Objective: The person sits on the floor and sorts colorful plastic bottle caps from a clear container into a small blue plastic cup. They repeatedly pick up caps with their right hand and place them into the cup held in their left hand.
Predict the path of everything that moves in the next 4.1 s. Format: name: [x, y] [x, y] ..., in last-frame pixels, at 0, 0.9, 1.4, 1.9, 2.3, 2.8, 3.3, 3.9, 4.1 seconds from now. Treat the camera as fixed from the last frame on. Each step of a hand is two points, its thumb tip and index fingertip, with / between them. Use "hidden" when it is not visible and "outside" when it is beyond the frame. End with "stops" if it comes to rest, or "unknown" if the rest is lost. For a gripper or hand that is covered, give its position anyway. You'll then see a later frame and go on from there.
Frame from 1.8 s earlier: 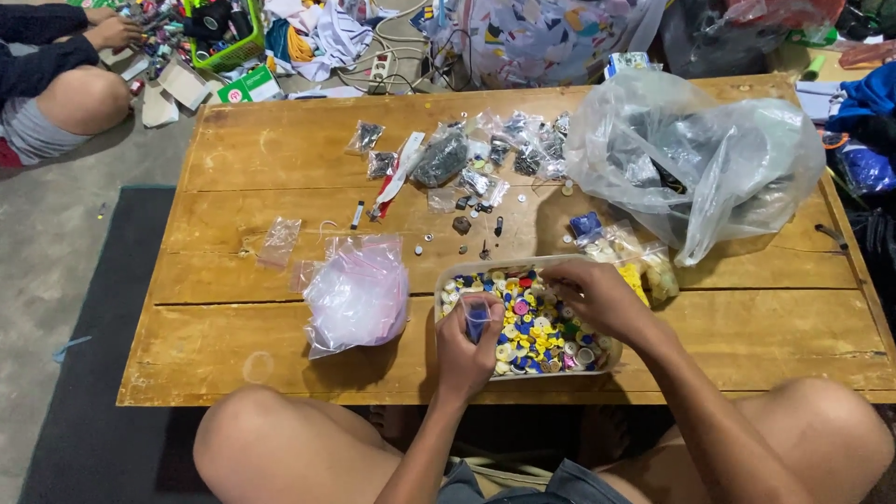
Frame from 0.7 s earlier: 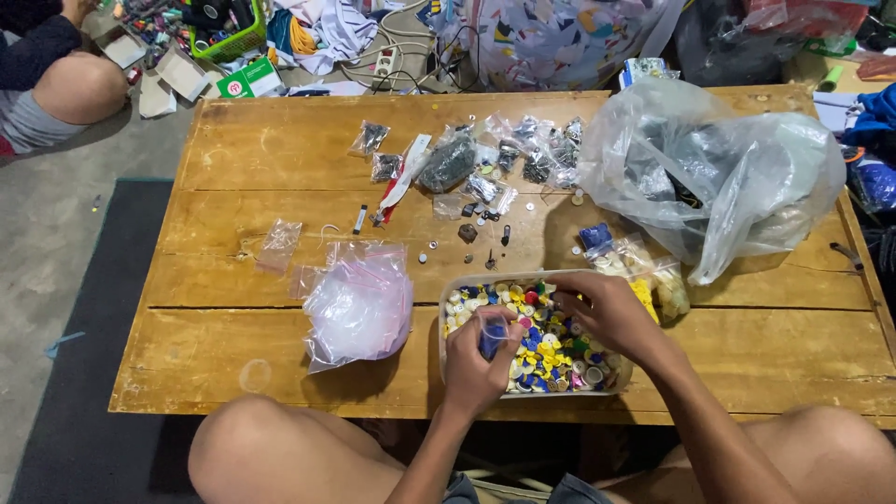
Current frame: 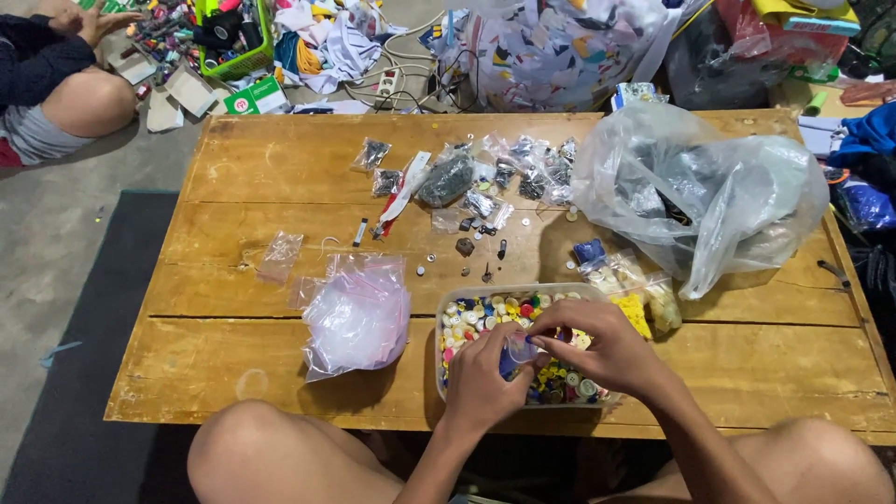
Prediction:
small clear plastic bag of blue buttons: [512, 356] [484, 347] [484, 346] [485, 346] [489, 349] [514, 357] [510, 356] [516, 358] [518, 357]
left hand: [536, 364]/[524, 332] [508, 334]/[502, 327] [509, 334]/[502, 326] [511, 335]/[503, 326] [517, 340]/[511, 330] [552, 364]/[525, 336] [529, 371]/[521, 332] [541, 375]/[517, 351] [544, 380]/[522, 337]
right hand: [535, 345]/[527, 335] [539, 336]/[531, 320] [543, 338]/[538, 330] [546, 342]/[530, 321] [554, 317]/[545, 305] [531, 347]/[530, 335] [531, 366]/[516, 354] [544, 348]/[528, 348] [546, 340]/[525, 341]

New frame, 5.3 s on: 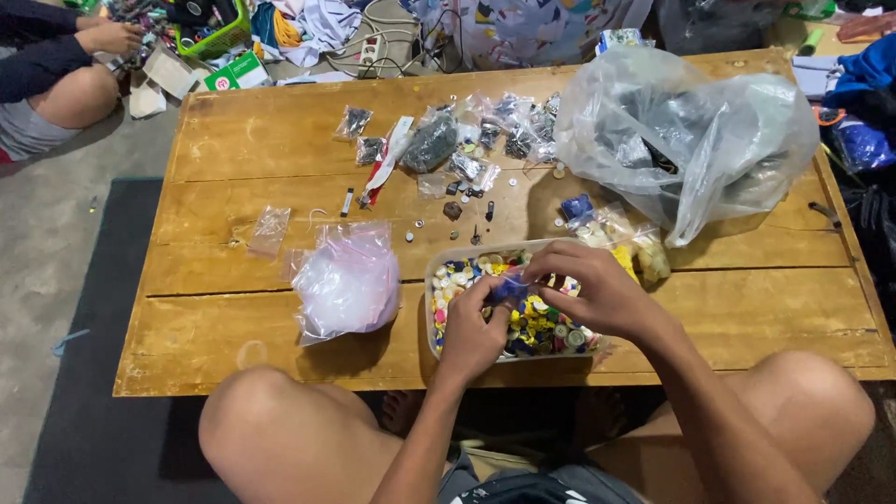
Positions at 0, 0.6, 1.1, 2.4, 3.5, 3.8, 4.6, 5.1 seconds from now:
small clear plastic bag of blue buttons: [510, 291] [509, 292] [492, 292] [499, 305] [468, 302] [480, 315] [485, 317] [490, 308]
left hand: [508, 305]/[517, 290] [518, 297]/[523, 298] [515, 297]/[503, 272] [529, 314]/[513, 283] [498, 287]/[487, 284] [518, 307]/[495, 300] [526, 313]/[498, 305] [528, 301]/[500, 303]
right hand: [533, 285]/[519, 279] [530, 282]/[515, 277] [530, 272]/[515, 261] [523, 284]/[510, 275] [536, 300]/[513, 294] [538, 285]/[521, 278] [531, 284]/[518, 267] [542, 289]/[521, 266]

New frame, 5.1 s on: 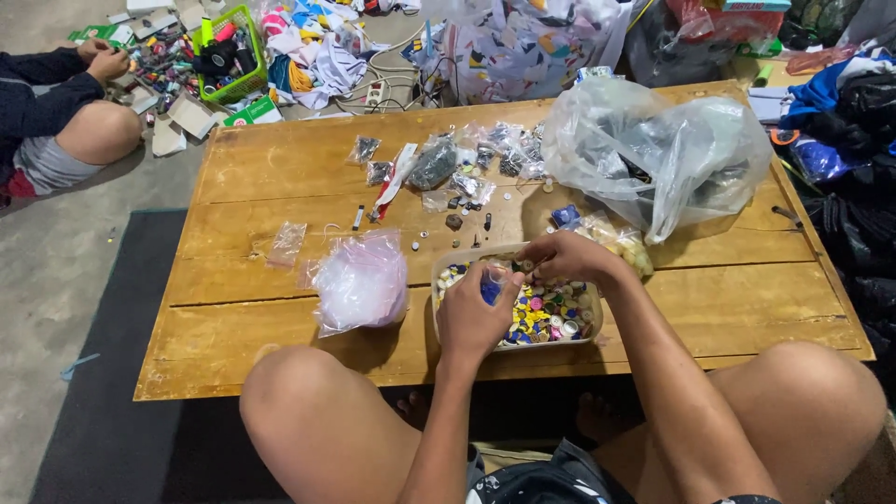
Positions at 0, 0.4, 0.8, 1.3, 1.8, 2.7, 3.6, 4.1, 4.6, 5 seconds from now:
small clear plastic bag of blue buttons: [491, 284] [493, 287] [499, 288] [470, 287] [468, 291] [472, 293] [482, 294] [497, 302] [497, 300] [490, 298]
left hand: [525, 274]/[500, 282] [523, 280]/[501, 286] [515, 287]/[504, 283] [484, 265]/[485, 269] [482, 269]/[482, 270] [487, 275]/[486, 275] [508, 284]/[490, 279] [516, 298]/[507, 286] [514, 300]/[508, 286] [509, 297]/[506, 283]
right hand: [538, 279]/[517, 260] [529, 274]/[516, 264] [512, 273]/[498, 267] [521, 314]/[508, 306] [528, 289]/[513, 279] [525, 289]/[520, 281] [537, 285]/[528, 274] [544, 281]/[531, 270] [550, 265]/[534, 254] [533, 277]/[528, 268]

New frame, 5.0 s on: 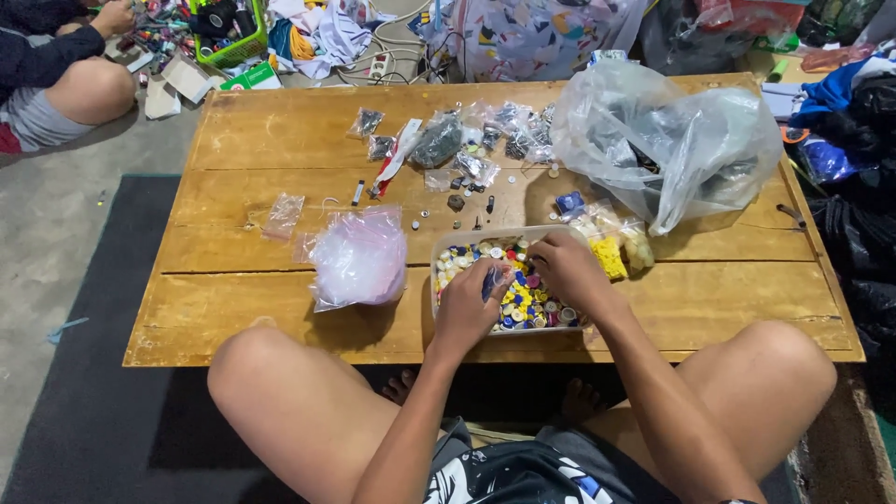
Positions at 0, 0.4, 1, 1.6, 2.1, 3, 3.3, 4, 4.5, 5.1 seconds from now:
left hand: [510, 283]/[508, 268] [513, 286]/[507, 271] [520, 303]/[512, 270] [512, 306]/[512, 243] [516, 291]/[516, 273] [512, 291]/[513, 280] [515, 290]/[518, 279] [509, 305]/[516, 281] [505, 293]/[512, 268] [519, 297]/[508, 278]
right hand: [535, 264]/[529, 255] [541, 260]/[530, 243] [528, 270]/[514, 258] [523, 287]/[512, 276] [528, 281]/[522, 269] [515, 291]/[498, 273] [517, 286]/[505, 263] [513, 295]/[493, 287] [515, 279]/[504, 267] [526, 280]/[510, 261]

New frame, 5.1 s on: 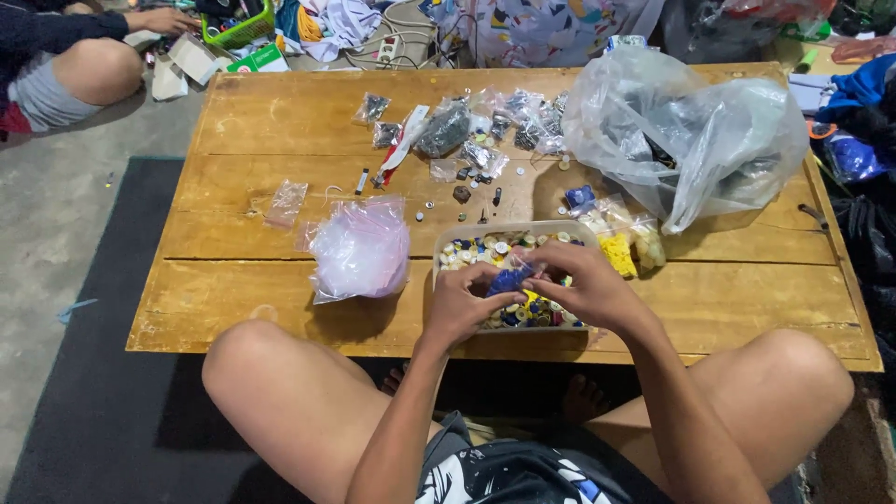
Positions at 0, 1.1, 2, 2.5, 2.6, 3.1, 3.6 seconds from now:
small clear plastic bag of blue buttons: [510, 279] [504, 277] [489, 277] [491, 278] stops
left hand: [522, 298]/[511, 278] [526, 298]/[516, 259] [512, 278]/[502, 256] [519, 279]/[503, 257] stops
right hand: [530, 280]/[514, 260] [528, 275]/[511, 260] [530, 295]/[527, 282] [532, 281]/[522, 270] [537, 267]/[526, 259] [555, 262]/[540, 252] [542, 281]/[529, 269]

